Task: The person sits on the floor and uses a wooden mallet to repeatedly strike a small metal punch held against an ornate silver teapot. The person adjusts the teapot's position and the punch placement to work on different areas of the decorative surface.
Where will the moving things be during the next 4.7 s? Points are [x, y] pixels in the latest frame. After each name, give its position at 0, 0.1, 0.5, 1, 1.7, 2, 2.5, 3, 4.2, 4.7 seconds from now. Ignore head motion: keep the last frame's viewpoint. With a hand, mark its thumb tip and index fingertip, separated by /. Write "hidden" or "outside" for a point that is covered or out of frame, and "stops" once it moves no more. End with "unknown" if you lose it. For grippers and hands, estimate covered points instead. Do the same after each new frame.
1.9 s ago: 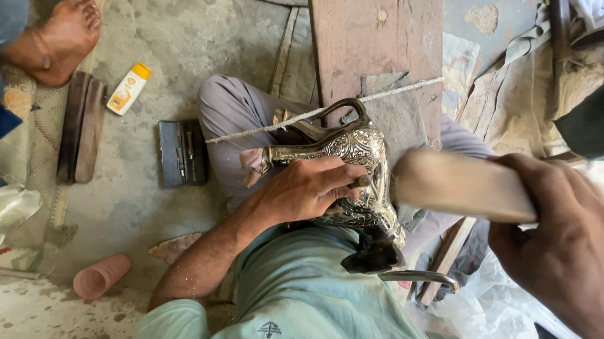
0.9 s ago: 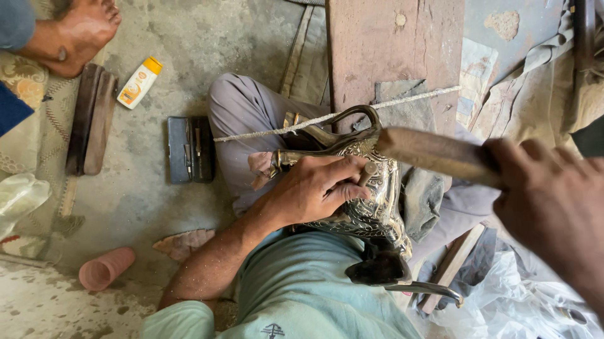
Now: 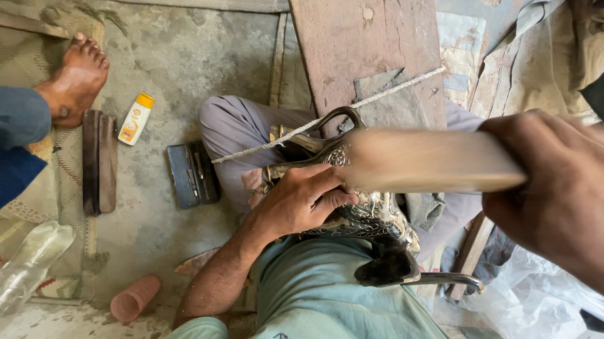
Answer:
wooden mallet stick: [448, 161] [430, 171] [435, 169] [438, 167] [423, 131] [383, 103] [386, 145] [401, 152] [458, 197] [461, 169]
small metal punch: hidden hidden hidden [350, 188] [337, 172] [339, 171] [336, 179] [331, 183] [300, 168] [389, 179]
left hand: [355, 204]/[353, 183] [355, 204]/[355, 184] [354, 201]/[356, 183] [356, 200]/[355, 182] [350, 188]/[343, 171] [352, 189]/[342, 176] [348, 191]/[341, 182] [341, 191]/[337, 182] [316, 178]/[298, 148] [399, 188]/[393, 166]
right hand: [500, 176]/[487, 136] [495, 182]/[489, 137] [505, 191]/[491, 147] [510, 192]/[486, 146] [465, 145]/[464, 121] [457, 127]/[444, 109] [458, 141]/[444, 129] [449, 150]/[450, 138] [430, 207]/[435, 206] [442, 207]/[457, 186]

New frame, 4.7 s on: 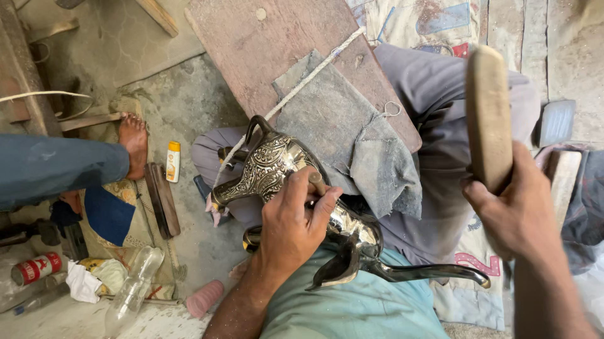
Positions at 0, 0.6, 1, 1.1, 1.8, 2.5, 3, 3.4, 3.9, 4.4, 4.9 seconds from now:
wooden mallet stick: [489, 122] [402, 148] [392, 163] [391, 166] [388, 149] [350, 208] [351, 208] [386, 189] [415, 109] [473, 70] [460, 69]
small metal punch: [318, 185] hidden hidden hidden [302, 199] hidden hidden [270, 190] [301, 200] [307, 198] [311, 196]
left hand: [337, 190]/[319, 169] [334, 192]/[321, 173] [331, 195]/[321, 175] [330, 195]/[320, 176] [321, 201]/[308, 180] [320, 205]/[310, 185] [314, 209]/[312, 194] [302, 195]/[287, 180] [321, 201]/[309, 186] [324, 204]/[310, 182] [325, 205]/[314, 187]
right hand: [469, 182]/[493, 146] [467, 157]/[416, 111] [469, 169]/[417, 125] [467, 176]/[417, 122] [419, 166]/[397, 81] [435, 203]/[380, 143] [451, 206]/[402, 145] [459, 193]/[415, 139] [429, 156]/[430, 130] [416, 142]/[409, 116] [424, 136]/[414, 116]

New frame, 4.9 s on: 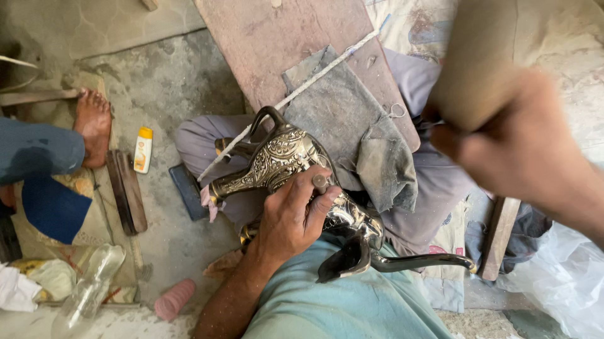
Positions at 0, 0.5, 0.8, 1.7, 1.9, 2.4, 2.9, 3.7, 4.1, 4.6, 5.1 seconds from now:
wooden mallet stick: [481, 61] [497, 68] [450, 101] [421, 116] [397, 138] [400, 168] [401, 169] [460, 135] [486, 114] [436, 145] [488, 133]
small metal punch: [321, 184] [319, 186] [316, 187] [312, 189] [311, 188] [296, 178] [318, 174] [357, 167] stops
left hand: [334, 193]/[325, 174] [331, 196]/[320, 176] [332, 196]/[322, 174] [328, 198]/[319, 174] [327, 197]/[318, 173] [315, 187]/[306, 169] [335, 195]/[328, 174] [363, 184]/[360, 154] stops
right hand: [439, 126]/[432, 106] [429, 129]/[421, 100] [428, 129]/[418, 106] [438, 154]/[448, 124] [433, 168]/[441, 125] [481, 190]/[469, 143] [474, 183]/[465, 129] [502, 184]/[493, 127] [491, 176]/[486, 122] [487, 184]/[498, 136] [497, 193]/[492, 142]

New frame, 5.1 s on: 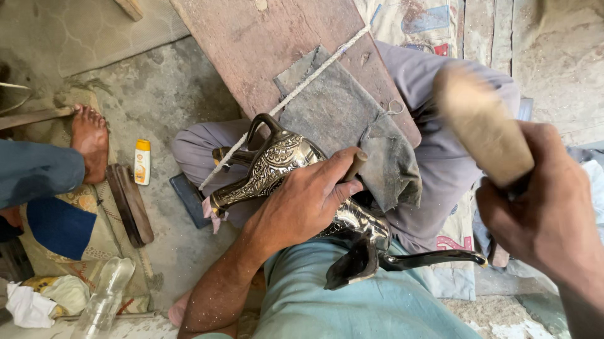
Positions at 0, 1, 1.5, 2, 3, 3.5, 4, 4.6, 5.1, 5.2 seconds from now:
wooden mallet stick: [486, 127] [543, 95] [440, 151] [431, 159] [448, 145] [486, 106] [451, 149] [549, 106] [462, 159] [531, 105]
small metal punch: [354, 168] [344, 177] [345, 180] [347, 182] [356, 167] [359, 164] [358, 166] [359, 177] stops
left hand: [361, 189]/[357, 154] [356, 188]/[345, 166] [355, 187]/[346, 165] [359, 187]/[352, 164] [367, 185]/[363, 155] [365, 187]/[361, 156] [366, 186]/[364, 151] [363, 199]/[359, 172] [364, 202]/[360, 175] [365, 201]/[363, 170]
right hand: [498, 188]/[491, 136] [474, 168]/[490, 107] [491, 165]/[484, 123] [490, 170]/[477, 132] [482, 159]/[482, 125] [489, 163]/[488, 131] [486, 178]/[484, 140] [483, 171]/[488, 135] [486, 172]/[482, 135] [481, 174]/[486, 134]

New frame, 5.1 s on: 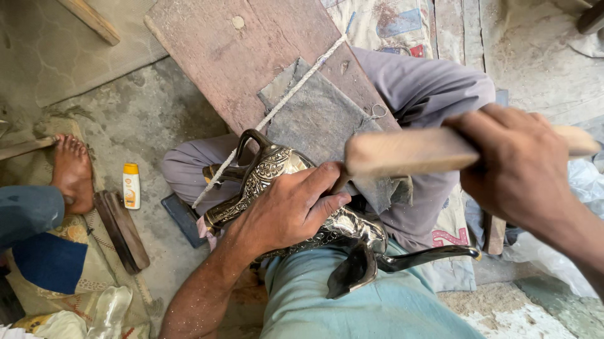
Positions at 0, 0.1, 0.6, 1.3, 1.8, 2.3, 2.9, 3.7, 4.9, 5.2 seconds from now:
wooden mallet stick: [439, 151] [498, 94] [467, 111] [442, 156] [448, 158] [500, 152] [519, 169] [482, 182] [573, 158] outside
small metal punch: [341, 181] [342, 179] [343, 178] [352, 184] [358, 193] [365, 197] [363, 199] [363, 196] [177, 187] [167, 175]
ornate silver animal-shaped teapot: [307, 198] [307, 198] [307, 198] [307, 198] [307, 198] [307, 198] [307, 198] [307, 198] [330, 157] [345, 146]
left hand: [348, 202]/[341, 176] [348, 201]/[343, 171] [349, 200]/[346, 171] [355, 206]/[358, 172] [356, 220]/[364, 183] [358, 223]/[371, 190] [357, 225]/[374, 191] [356, 222]/[375, 185] [187, 190]/[186, 181] [168, 176]/[167, 162]
right hand: [463, 161]/[456, 126] [458, 164]/[459, 125] [457, 162]/[456, 137] [465, 178]/[464, 145] [466, 180]/[470, 152] [459, 187]/[465, 162] [456, 198]/[462, 182] [463, 195]/[476, 179] [514, 199]/[532, 183] [551, 217]/[582, 203]

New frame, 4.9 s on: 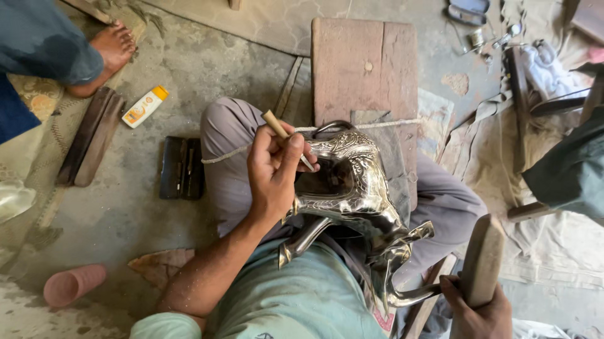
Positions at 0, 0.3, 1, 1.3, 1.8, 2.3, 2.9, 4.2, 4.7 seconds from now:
wooden mallet stick: [481, 268] [498, 302] [482, 297] [494, 324] [515, 315] [519, 213] [500, 188] [499, 216] [482, 226]
small metal punch: [286, 137] [275, 126] [300, 173] [303, 165] [381, 184] [398, 197] [397, 195] hidden hidden
ornate silver animal-shaped teapot: [363, 193] [370, 193] [348, 198] [378, 209] [382, 207] stops
left hand: [296, 144]/[294, 139] [281, 127]/[282, 118] [315, 183]/[306, 165] [320, 176]/[311, 151] [394, 200]/[392, 169] [411, 211]/[405, 190] [408, 210]/[404, 190] [407, 215]/[408, 195] [407, 215]/[407, 196]
right hand: [445, 284]/[454, 278] [455, 309]/[472, 305] [456, 323]/[483, 284] [452, 337]/[474, 323] outside/[533, 330] [574, 262]/[596, 185] [564, 232]/[581, 164] [573, 259]/[560, 200] [569, 278]/[564, 213]

